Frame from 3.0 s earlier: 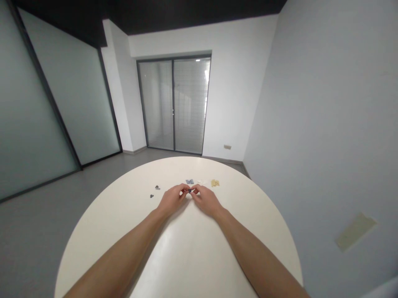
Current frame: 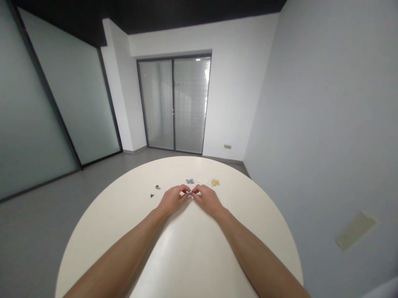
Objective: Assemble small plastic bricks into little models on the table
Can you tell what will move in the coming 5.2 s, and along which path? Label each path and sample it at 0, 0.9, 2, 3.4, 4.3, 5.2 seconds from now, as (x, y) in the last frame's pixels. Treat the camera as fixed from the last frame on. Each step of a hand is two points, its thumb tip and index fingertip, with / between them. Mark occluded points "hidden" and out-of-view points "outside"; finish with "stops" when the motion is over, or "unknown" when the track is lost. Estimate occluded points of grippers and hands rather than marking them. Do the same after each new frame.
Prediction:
right hand: (192, 193)/(192, 194) (192, 194)/(191, 192) (192, 195)/(188, 187) (192, 194)/(188, 186) (192, 194)/(189, 191) (193, 195)/(189, 190)

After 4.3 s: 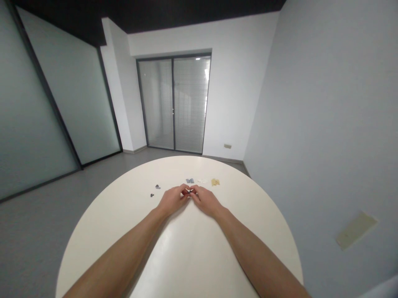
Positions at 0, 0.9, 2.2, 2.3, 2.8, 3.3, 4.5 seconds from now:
dark gray brick model: (188, 192) (185, 193) (182, 192) (182, 193) (183, 189) hidden (179, 181)
tiny gray brick piece: (159, 188) (159, 188) (159, 188) (159, 188) (159, 188) (159, 188) (188, 190)
left hand: (188, 195)/(191, 192) (184, 194)/(186, 195) (178, 192)/(183, 189) (177, 193)/(183, 190) (181, 191)/(184, 186) (180, 193)/(182, 181) (182, 197)/(191, 189)

